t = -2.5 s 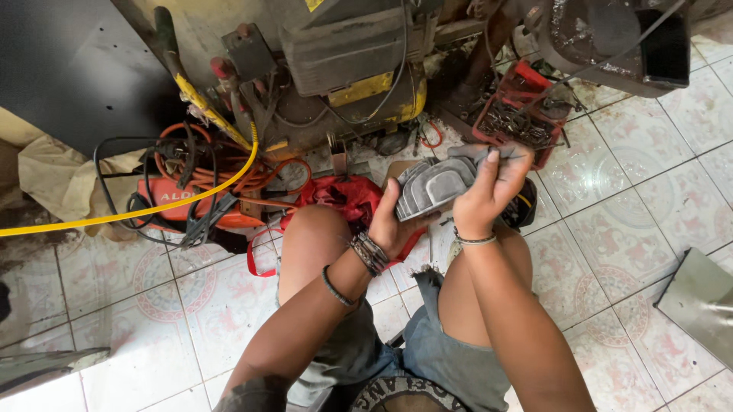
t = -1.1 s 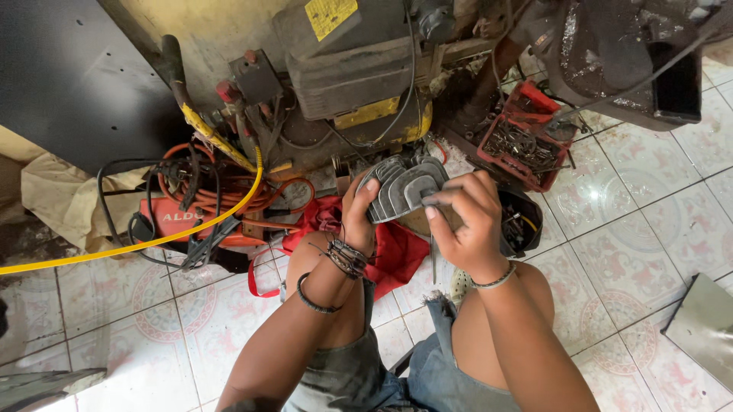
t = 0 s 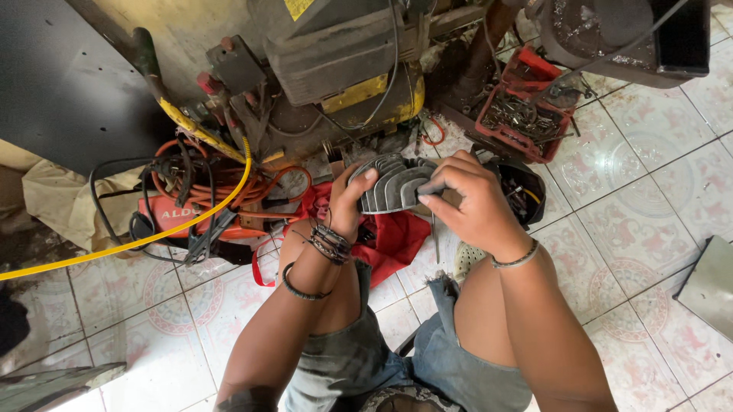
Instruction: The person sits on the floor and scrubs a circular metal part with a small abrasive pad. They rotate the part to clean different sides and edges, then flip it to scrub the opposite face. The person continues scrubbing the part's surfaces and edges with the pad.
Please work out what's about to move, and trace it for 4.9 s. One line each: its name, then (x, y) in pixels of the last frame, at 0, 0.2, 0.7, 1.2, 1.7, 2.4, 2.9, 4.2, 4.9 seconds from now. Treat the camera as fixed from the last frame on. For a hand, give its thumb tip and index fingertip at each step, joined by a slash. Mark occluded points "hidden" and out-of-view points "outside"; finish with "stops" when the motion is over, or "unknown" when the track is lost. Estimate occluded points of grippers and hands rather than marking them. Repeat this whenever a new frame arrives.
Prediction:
right hand: (424, 193)/(423, 192) (416, 197)/(417, 195) (424, 195)/(425, 193) (413, 197)/(413, 196) (430, 180)/(430, 179) (416, 182)/(418, 181) (425, 183)/(427, 180) (426, 190)/(427, 187) (416, 193)/(418, 190)

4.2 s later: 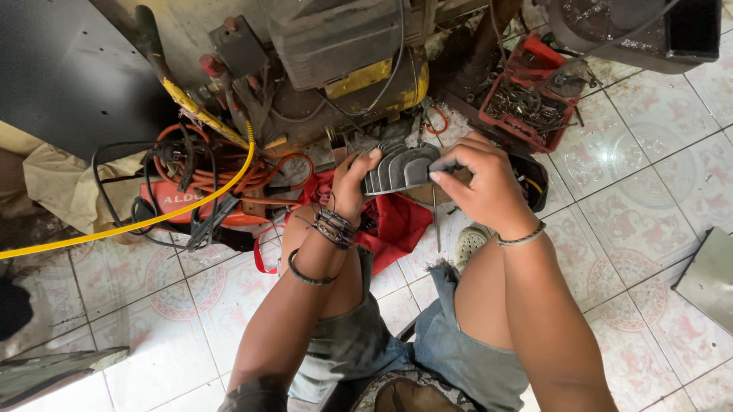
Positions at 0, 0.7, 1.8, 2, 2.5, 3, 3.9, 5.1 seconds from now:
round finned metal cylinder head: (400, 167) (400, 168) (399, 165) (387, 162) (394, 164) (399, 166) (398, 159) (444, 172)
small gray abrasive pad: (441, 167) (432, 171) (447, 162) (468, 147) (430, 164) (430, 171) (436, 165) (468, 111)
left hand: (380, 148)/(380, 156) (382, 147)/(381, 153) (374, 145)/(375, 152) (355, 143)/(370, 136) (359, 154)/(376, 132) (377, 150)/(385, 141) (371, 143)/(375, 147) (432, 210)/(415, 133)
right hand: (435, 172)/(435, 169) (424, 174)/(427, 172) (441, 166)/(439, 167) (461, 151)/(466, 149) (425, 164)/(426, 165) (424, 173)/(428, 169) (427, 167)/(432, 164) (472, 114)/(470, 115)

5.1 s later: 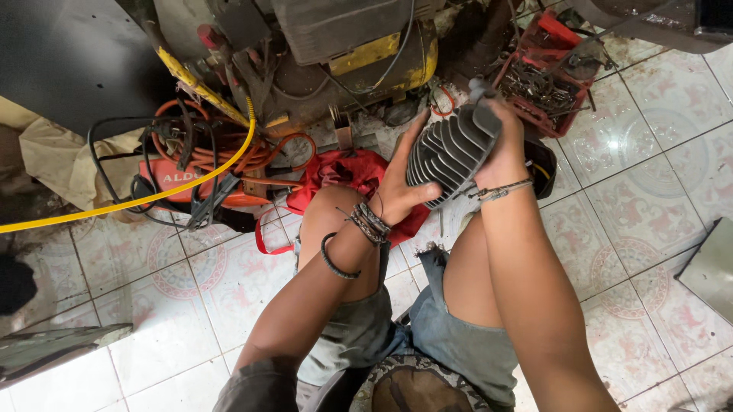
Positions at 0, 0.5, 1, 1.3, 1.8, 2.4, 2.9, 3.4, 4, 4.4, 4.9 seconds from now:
round finned metal cylinder head: (451, 153) (415, 134) (410, 137) (401, 131) (397, 130) (391, 127) (400, 130) (400, 130) (391, 126) (388, 126) (363, 122)
small gray abrasive pad: (479, 89) (455, 101) (448, 117) (435, 128) (434, 119) (425, 128) (436, 108) (440, 118) (424, 127) (420, 121) (389, 146)
left hand: (438, 192)/(423, 111) (407, 134)/(405, 119) (422, 137)/(399, 119) (409, 130)/(384, 118) (407, 127)/(377, 119) (399, 119)/(366, 118) (409, 126)/(376, 122) (411, 127)/(374, 121) (397, 119)/(367, 120) (397, 112)/(369, 120) (358, 115)/(353, 127)
right hand: (483, 93)/(480, 94) (456, 105)/(455, 96) (451, 117)/(443, 112) (431, 126)/(427, 123) (432, 119)/(431, 117) (419, 126)/(417, 124) (432, 114)/(440, 95) (431, 123)/(439, 107) (412, 132)/(419, 116) (407, 125)/(416, 107) (381, 151)/(384, 130)

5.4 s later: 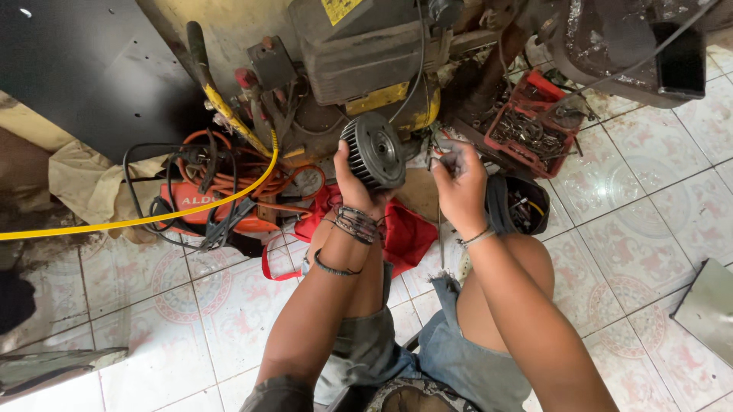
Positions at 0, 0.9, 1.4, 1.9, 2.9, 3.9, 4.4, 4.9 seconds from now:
round finned metal cylinder head: (373, 151) (386, 148) (391, 152) (397, 161) (395, 159) (387, 151) (387, 151) (394, 154)
small gray abrasive pad: (443, 158) (415, 176) (423, 180) (453, 169) (430, 169) (428, 151) (423, 151) (432, 137)
left hand: (347, 135)/(375, 146) (335, 140)/(389, 138) (338, 139)/(396, 141) (346, 134)/(406, 141) (344, 141)/(394, 143) (337, 141)/(388, 138) (340, 139)/(383, 134) (350, 140)/(398, 142)
right hand: (436, 162)/(443, 143) (410, 176)/(411, 166) (423, 190)/(414, 189) (451, 172)/(447, 165) (433, 177)/(427, 173) (413, 189)/(425, 150) (409, 194)/(420, 152) (416, 179)/(430, 140)

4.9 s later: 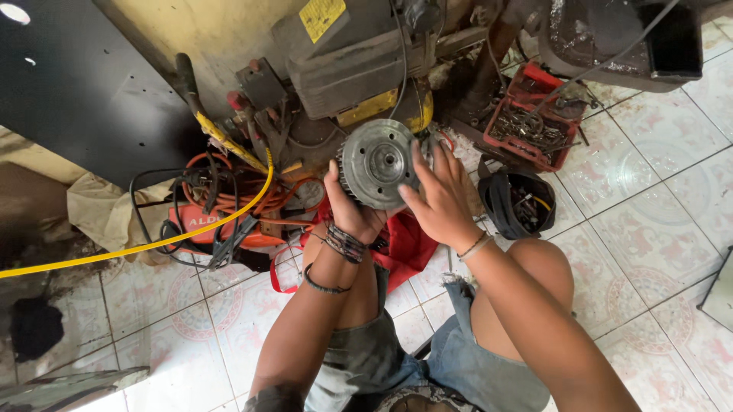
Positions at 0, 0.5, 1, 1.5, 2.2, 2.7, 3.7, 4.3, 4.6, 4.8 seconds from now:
small gray abrasive pad: (415, 144) (411, 161) (410, 156) (411, 140) (406, 157) (408, 150) (407, 146) (406, 154) (411, 148) (413, 135)
right hand: (402, 186)/(414, 146) (399, 203)/(407, 162) (399, 194)/(408, 153) (399, 183)/(409, 143) (395, 196)/(401, 155) (396, 193)/(407, 150) (400, 189)/(404, 147) (404, 189)/(406, 150) (410, 184)/(410, 146) (407, 177)/(412, 137)

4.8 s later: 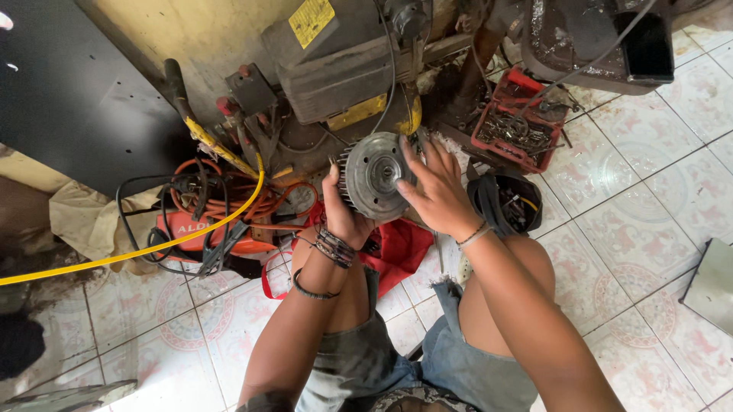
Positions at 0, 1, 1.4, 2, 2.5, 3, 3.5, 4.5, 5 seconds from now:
round finned metal cylinder head: (378, 175) (384, 176) (383, 178) (386, 214) (397, 224) (394, 210) (391, 195) (393, 186) (390, 184)
small gray abrasive pad: (403, 140) (394, 137) (380, 148) (402, 190) (383, 213) (402, 173) (368, 186) (391, 152) (387, 155)
left hand: (334, 161)/(378, 165) (343, 158)/(390, 165) (342, 159)/(392, 168) (351, 169)/(392, 192) (375, 182)/(405, 209) (364, 175)/(401, 195) (358, 163)/(405, 178) (351, 171)/(395, 173) (354, 164)/(396, 172)
right hand: (398, 181)/(402, 141) (396, 174)/(393, 133) (391, 182)/(380, 146) (416, 228)/(397, 192) (400, 247)/(374, 213) (409, 214)/(395, 172) (378, 232)/(361, 187) (390, 189)/(387, 147) (376, 206)/(379, 152)

